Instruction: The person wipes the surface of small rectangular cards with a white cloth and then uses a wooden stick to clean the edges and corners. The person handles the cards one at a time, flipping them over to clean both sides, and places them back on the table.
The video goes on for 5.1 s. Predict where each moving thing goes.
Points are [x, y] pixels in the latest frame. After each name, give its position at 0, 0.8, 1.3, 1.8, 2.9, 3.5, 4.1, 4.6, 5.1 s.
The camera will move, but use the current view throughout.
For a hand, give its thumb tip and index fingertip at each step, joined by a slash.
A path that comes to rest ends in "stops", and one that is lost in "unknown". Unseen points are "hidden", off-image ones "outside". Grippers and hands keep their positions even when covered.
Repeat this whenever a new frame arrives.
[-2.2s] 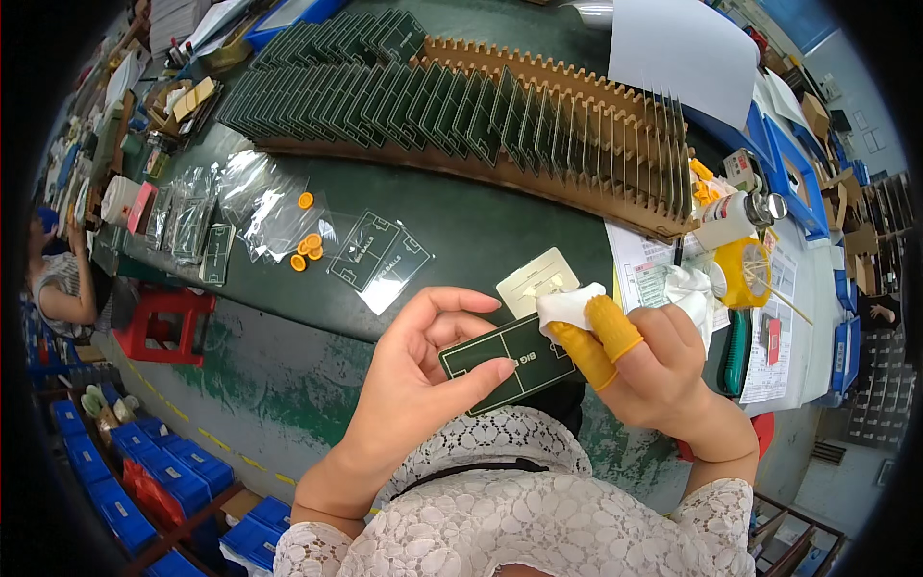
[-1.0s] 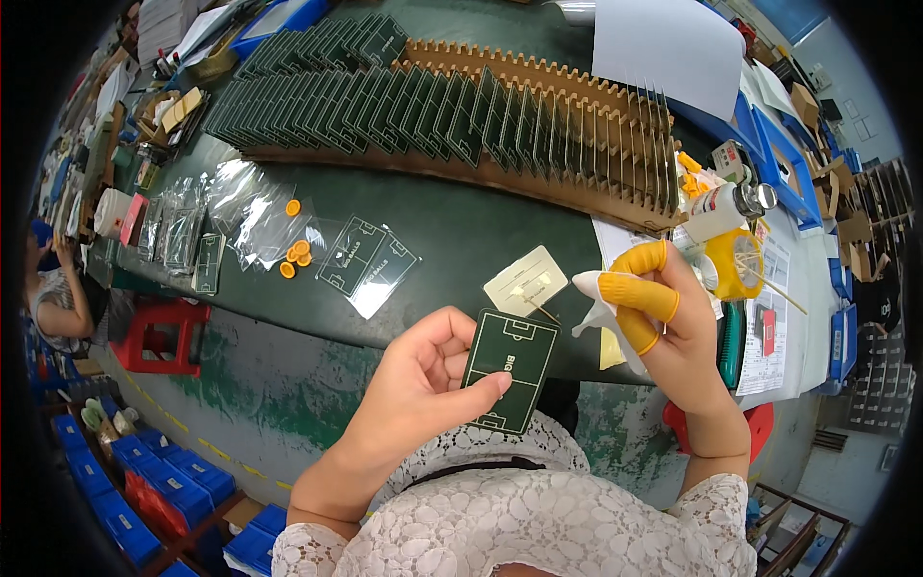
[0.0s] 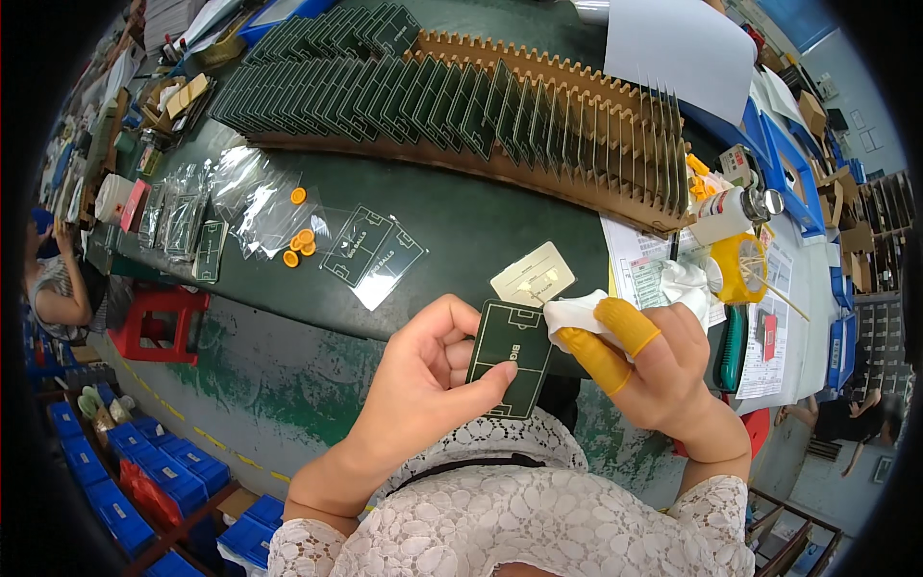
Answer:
green and cream soccer-pitch card: [509, 359] [485, 348] [473, 346] [469, 340] [480, 329] [481, 329] [490, 350] [515, 345] [507, 342]
white wiping cloth: [575, 316] [649, 316] [722, 245] [732, 238] hidden [649, 309] [628, 330] [579, 347] [573, 350]
left hand: [506, 373]/[488, 341] [486, 353]/[464, 332] [468, 349]/[455, 320] [462, 344]/[452, 312] [481, 333]/[467, 306] [482, 328]/[466, 307] [487, 351]/[466, 331] [510, 348]/[481, 328] [503, 345]/[475, 328]
right hand: [577, 341]/[595, 323] [664, 292]/[649, 272] [751, 224]/[739, 216] [758, 247]/[746, 217] [761, 233]/[760, 205] [653, 314]/[644, 288] [615, 320]/[610, 300] [586, 366]/[601, 340] [582, 366]/[603, 372]

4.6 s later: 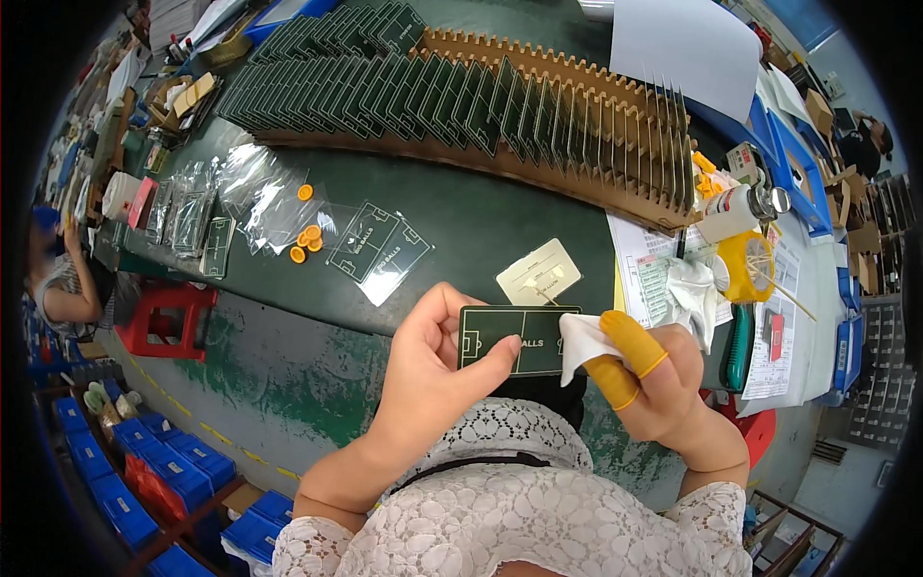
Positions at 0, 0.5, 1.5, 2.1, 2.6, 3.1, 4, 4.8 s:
green and cream soccer-pitch card: [519, 340] [511, 337] [507, 333] [520, 363] [527, 360] [519, 355] [520, 355] [528, 355]
white wiping cloth: [584, 343] [577, 345] [592, 304] [624, 297] [625, 294] [673, 289] [688, 302] [627, 323]
left hand: [514, 343]/[486, 323] [508, 340]/[480, 323] [502, 339]/[465, 328] [516, 376]/[508, 351] [519, 370]/[501, 350] [508, 362]/[489, 345] [509, 358]/[491, 343] [517, 368]/[490, 346]
right hand: [590, 362]/[606, 336] [586, 362]/[607, 368] [603, 330]/[613, 325] [632, 310]/[625, 282] [632, 309]/[631, 270] [682, 294]/[687, 266] [717, 314]/[710, 284] [636, 358]/[637, 349]

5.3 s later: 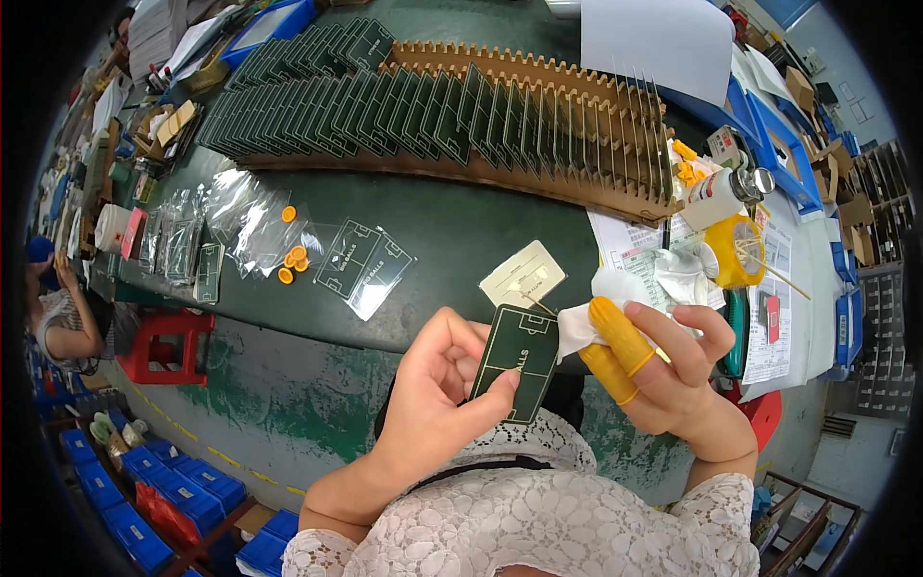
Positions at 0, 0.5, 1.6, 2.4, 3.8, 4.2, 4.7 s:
green and cream soccer-pitch card: [516, 364] [518, 365] [499, 373] [526, 373] [521, 368] [522, 356] [523, 354]
white wiping cloth: [588, 317] [595, 318] [630, 307] [639, 284] [656, 290] [658, 309] [667, 292]
left hand: [514, 381]/[483, 356] [513, 380]/[482, 358] [507, 377]/[494, 350] [519, 359]/[501, 351] [512, 351]/[492, 347] [519, 345]/[504, 334] [522, 341]/[507, 330]
right hand: [598, 358]/[602, 356] [605, 357]/[610, 358] [641, 305]/[638, 285] [676, 277]/[673, 260] [666, 282]/[674, 269] [674, 283]/[677, 273] [691, 261]/[690, 235]

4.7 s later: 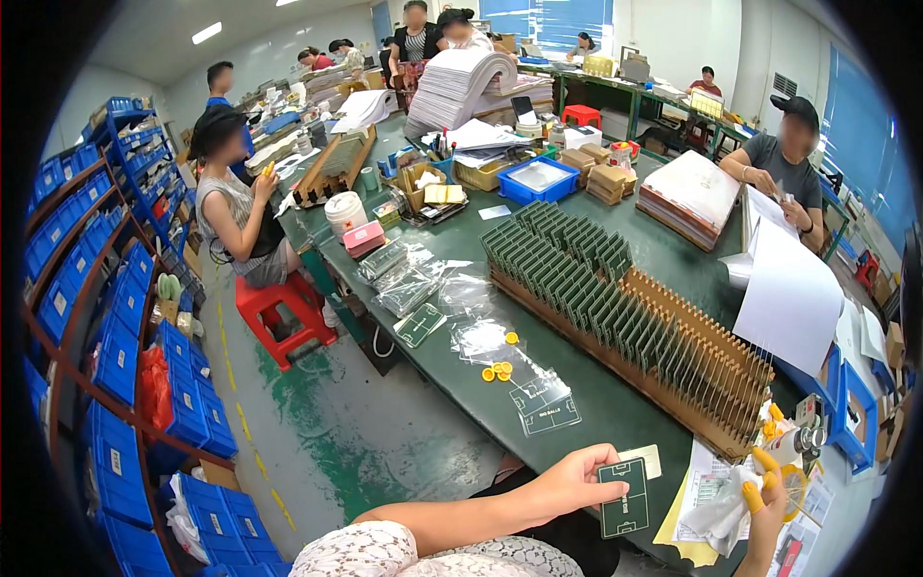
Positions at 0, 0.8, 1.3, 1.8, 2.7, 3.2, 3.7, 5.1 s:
green and cream soccer-pitch card: [623, 498] [602, 492] [609, 485] [619, 487] [626, 511] [621, 502] [617, 493] [620, 479]
white wiping cloth: [720, 508] [739, 483] hidden hidden [656, 500] [651, 505] [699, 485] [801, 468]
left hand: [629, 488]/[621, 480] [603, 477]/[596, 467] [608, 474]/[600, 465] [617, 482]/[606, 470] [628, 510]/[624, 490] [623, 504]/[617, 485] [617, 487]/[605, 475] [618, 470]/[608, 462]
right hand: [746, 487]/[752, 471] [750, 475]/[750, 469] [806, 452]/[809, 439] [808, 462]/[813, 444] [658, 516]/[667, 509] [654, 522]/[661, 521] [696, 504]/[698, 483] [802, 481]/[810, 458]

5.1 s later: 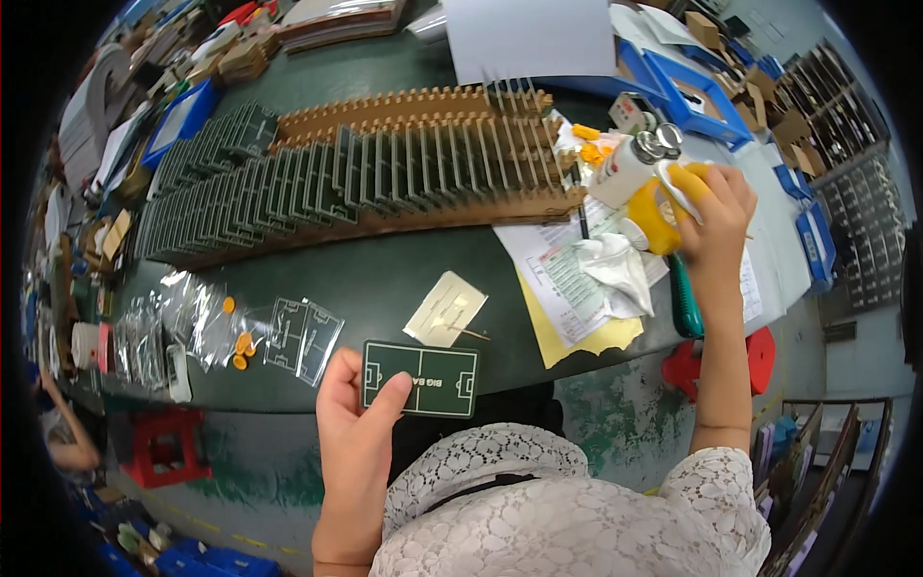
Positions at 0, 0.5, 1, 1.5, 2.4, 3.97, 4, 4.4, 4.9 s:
green and cream soccer-pitch card: [420, 379] [430, 381] [448, 388] [453, 404] [444, 398] [423, 380] [426, 383] [441, 398] [414, 383]
white wiping cloth: [675, 189] [664, 159] [501, 321] [467, 366] [548, 261] [565, 266] [566, 268] [569, 274] [562, 269]
left hand: [406, 373]/[386, 374] [416, 378]/[392, 378] [444, 389]/[408, 387] [459, 407]/[427, 391] [429, 395]/[403, 391] [414, 399]/[412, 397] [418, 409]/[424, 409] [432, 430]/[433, 443] [415, 409]/[414, 418]
right hand: [688, 203]/[680, 174] [684, 172]/[666, 146] [523, 332]/[532, 324] [499, 379]/[507, 377] [544, 287]/[528, 259] [564, 282]/[558, 258] [564, 281]/[559, 257] [562, 296]/[555, 266] [560, 289]/[550, 261]

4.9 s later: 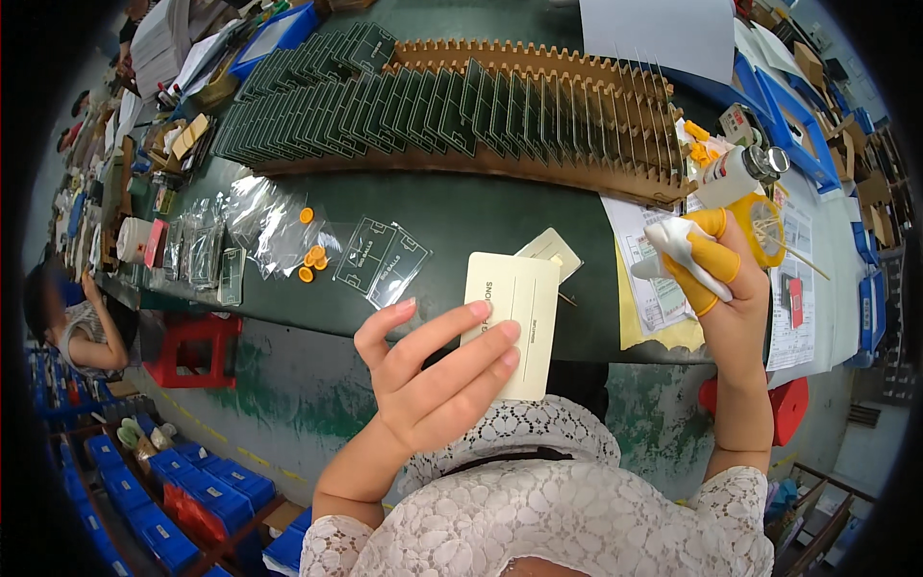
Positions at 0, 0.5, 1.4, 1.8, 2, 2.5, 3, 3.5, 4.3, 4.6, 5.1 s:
green and cream soccer-pitch card: [509, 326] [510, 321] [516, 311] [520, 312] [522, 313] [509, 301] [504, 299] [513, 309] [592, 295] [563, 312] [517, 320]
white wiping cloth: [674, 248] [668, 252] [594, 358] [597, 344] [589, 349] [586, 382] [636, 316] [618, 311] [621, 335] stops
left hand: [501, 355]/[503, 363] [500, 352]/[505, 352] [505, 345]/[521, 349] [513, 346]/[516, 355] [510, 345]/[519, 353] [491, 328]/[510, 333] [486, 324]/[504, 329] [502, 330]/[510, 325] [499, 328]/[489, 277] [543, 323]/[529, 306] [508, 312]/[491, 306]
right hand: [666, 267]/[664, 237] [664, 266]/[660, 239] [601, 372]/[608, 376] [607, 357]/[609, 365] [596, 364]/[606, 348] [593, 401]/[602, 385] [628, 335]/[630, 309] [647, 305]/[654, 258] [621, 287]/[657, 190] [594, 314]/[630, 220] [591, 334]/[611, 235]

